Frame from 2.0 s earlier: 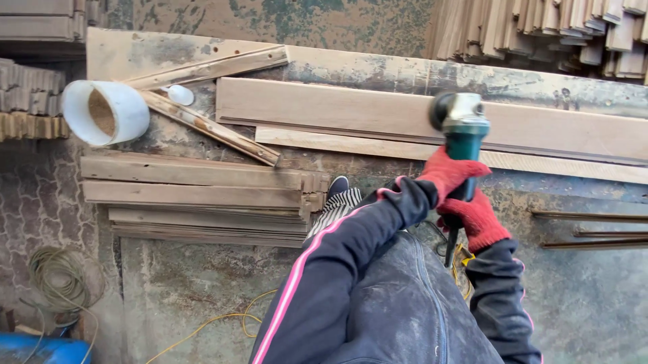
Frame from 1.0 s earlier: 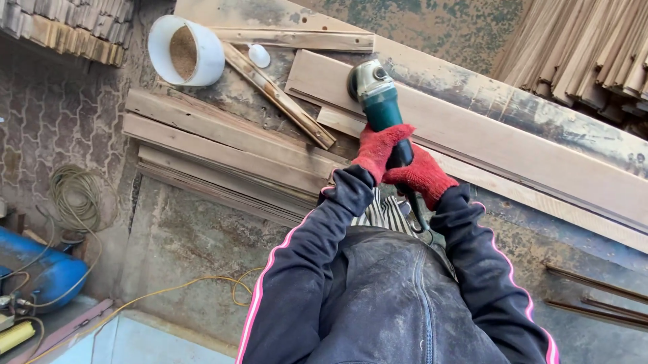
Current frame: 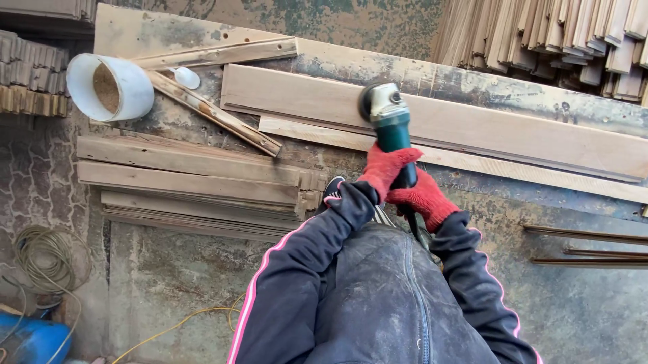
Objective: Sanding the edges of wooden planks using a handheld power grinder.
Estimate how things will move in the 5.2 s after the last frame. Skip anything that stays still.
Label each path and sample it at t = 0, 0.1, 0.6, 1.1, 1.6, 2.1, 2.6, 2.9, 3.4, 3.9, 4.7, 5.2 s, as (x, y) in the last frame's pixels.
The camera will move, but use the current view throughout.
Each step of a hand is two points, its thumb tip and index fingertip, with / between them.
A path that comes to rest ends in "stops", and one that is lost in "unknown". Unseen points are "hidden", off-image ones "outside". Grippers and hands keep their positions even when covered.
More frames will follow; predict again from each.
teal angle grinder: (391, 129) (390, 128) (432, 141) (465, 148) (380, 139) (451, 148) (398, 130) (320, 112) (418, 140) (396, 130) (511, 168) (413, 135)
left hand: (420, 152)/(400, 142) (419, 150)/(399, 141) (455, 172)/(436, 155) (488, 181)/(464, 161) (406, 163)/(389, 151) (476, 179)/(452, 162) (424, 156)/(406, 144) (350, 127)/(336, 123) (439, 147)/(426, 141) (415, 137)/(404, 129) (527, 184)/(510, 167) (431, 142)/(417, 133)
right hand: (387, 198)/(399, 184) (386, 197)/(399, 182) (412, 206)/(425, 198) (434, 210)/(447, 206) (377, 206)/(388, 193) (424, 211)/(438, 203) (379, 200)/(395, 184) (328, 182)/(340, 162) (406, 207)/(422, 195) (388, 156)/(395, 162) (485, 205)/(486, 202) (397, 176)/(403, 166)

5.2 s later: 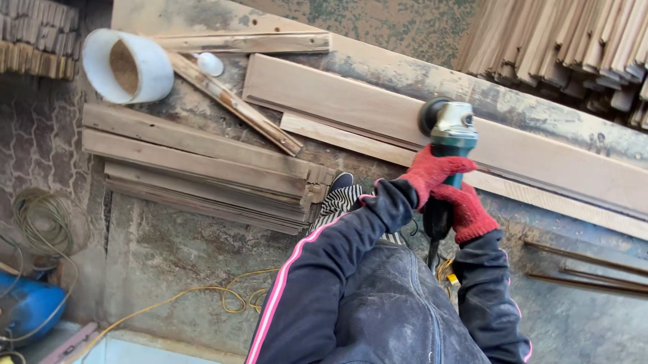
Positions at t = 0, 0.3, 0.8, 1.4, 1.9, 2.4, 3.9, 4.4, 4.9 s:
teal angle grinder: (450, 152) (383, 129) (453, 163) (376, 136) (520, 184) (489, 165) (397, 132) (491, 168) (427, 136)
left hand: (467, 162)/(451, 147) (401, 137)/(386, 131) (473, 178)/(456, 159) (399, 143)/(383, 138) (539, 201)/(518, 181) (510, 180)/(489, 162) (423, 142)/(406, 132) (515, 187)/(495, 168) (454, 150)/(432, 139)
right hand: (428, 192)/(435, 182) (362, 178)/(371, 167) (417, 217)/(432, 211) (370, 199)/(383, 177) (480, 229)/(489, 226) (459, 218)/(471, 212) (389, 191)/(400, 174) (454, 219)/(467, 213) (415, 201)/(423, 179)

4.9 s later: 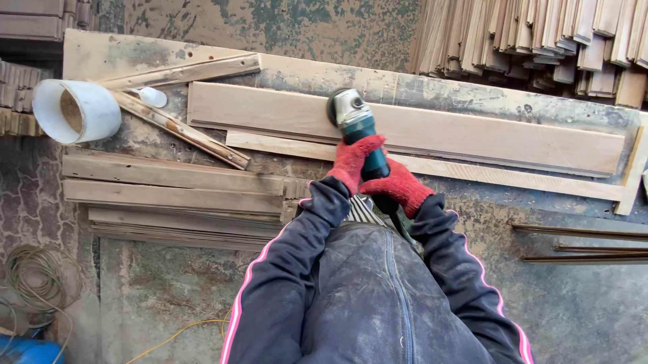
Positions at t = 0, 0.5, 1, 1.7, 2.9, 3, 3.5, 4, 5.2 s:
teal angle grinder: (359, 131) (468, 154) (406, 155) (466, 168) (293, 115) (267, 117) (375, 121) (494, 186) (464, 148)
wide grooved wooden plank: (403, 128) (403, 128) (403, 128) (403, 128) (403, 128) (403, 128) (403, 128) (394, 116) (392, 121)
left hand: (387, 140)/(370, 134) (492, 170)/(471, 154) (425, 168)/(408, 158) (495, 185)/(472, 169) (318, 119)/(307, 117) (293, 118)/(284, 117) (395, 133)/(381, 123) (413, 106)/(409, 81) (265, 128)/(269, 111)
right hand: (356, 193)/(366, 172) (432, 206)/(442, 197) (389, 211)/(401, 197) (430, 219)/(444, 210) (286, 174)/(303, 157) (268, 174)/(283, 156) (356, 182)/(369, 167) (441, 226)/(457, 207) (433, 208)/(435, 178)

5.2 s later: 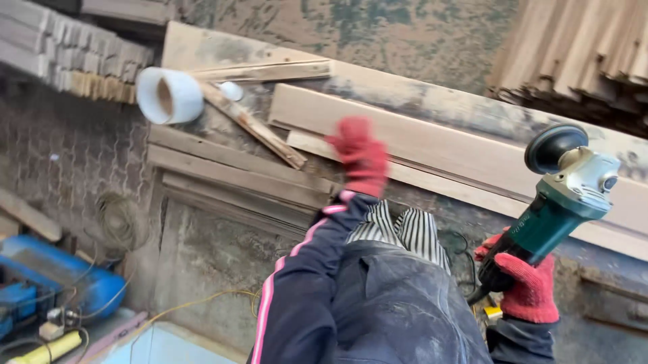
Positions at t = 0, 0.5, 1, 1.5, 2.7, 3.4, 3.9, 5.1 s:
teal angle grinder: (552, 210) (424, 175) (386, 174) (395, 174) (358, 152) (348, 147) (301, 151) (269, 143)
left hand: (339, 141)/(348, 128) (276, 129)/(263, 115) (407, 192)/(399, 175) (414, 191)/(408, 176) (379, 166)/(376, 154) (369, 155)/(366, 148) (321, 156)/(319, 149) (288, 144)/(288, 140)
right hand: (502, 264)/(509, 231) (397, 230)/(402, 202) (356, 232)/(374, 209) (360, 226)/(383, 208) (329, 210)/(349, 194) (333, 206)/(347, 189) (297, 207)/(309, 187) (267, 200)/(280, 180)

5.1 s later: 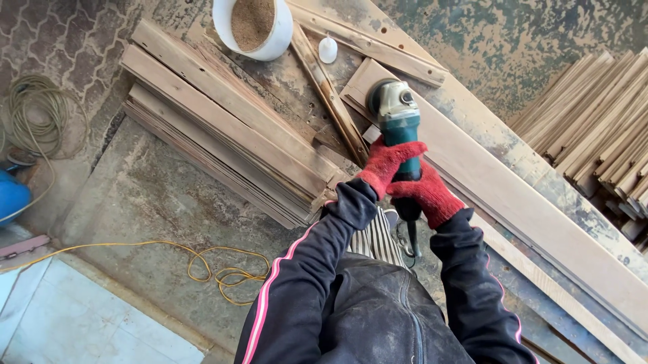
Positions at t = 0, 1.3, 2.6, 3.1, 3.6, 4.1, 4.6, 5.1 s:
teal angle grinder: (400, 131) (395, 112) (488, 187) (452, 161) (383, 106) (451, 178) (371, 111) (436, 144)
left hand: (420, 143)/(407, 134) (417, 122)/(404, 115) (506, 205)/(488, 186) (469, 178)/(454, 165) (408, 115)/(392, 111) (470, 194)/(455, 177) (391, 121)/(376, 114) (458, 163)/(441, 149)
right hand: (382, 194)/(394, 175) (382, 174)/(392, 159) (452, 238)/(461, 227) (421, 218)/(432, 205) (375, 167)/(384, 153) (417, 226)/(429, 216) (356, 173)/(368, 156) (403, 200)/(415, 190)

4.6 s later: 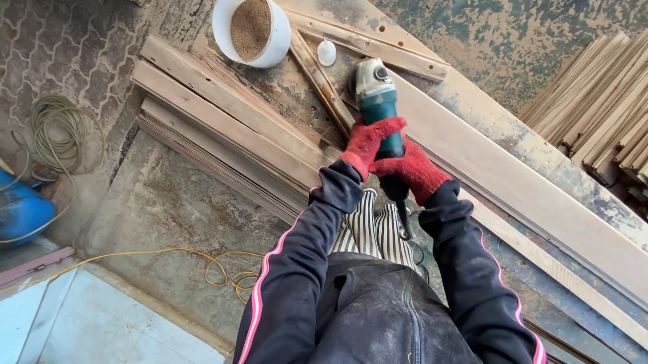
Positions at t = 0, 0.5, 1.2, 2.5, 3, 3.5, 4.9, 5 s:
teal angle grinder: (380, 109) (448, 140) (466, 163) (490, 193) (444, 150) (446, 135) (408, 102) (404, 97)
left hand: (400, 119)/(385, 113) (471, 158)/(453, 145) (471, 177)/(455, 167) (503, 213)/(488, 198) (457, 167)/(441, 156) (456, 147)/(435, 138) (424, 119)/(406, 112) (422, 108)/(403, 104)
right hand: (367, 172)/(378, 155) (416, 198)/(428, 188) (450, 218)/(457, 197) (453, 240)/(463, 228) (418, 201)/(429, 188) (432, 190)/(440, 172) (393, 159)/(404, 142) (389, 150)/(400, 132)

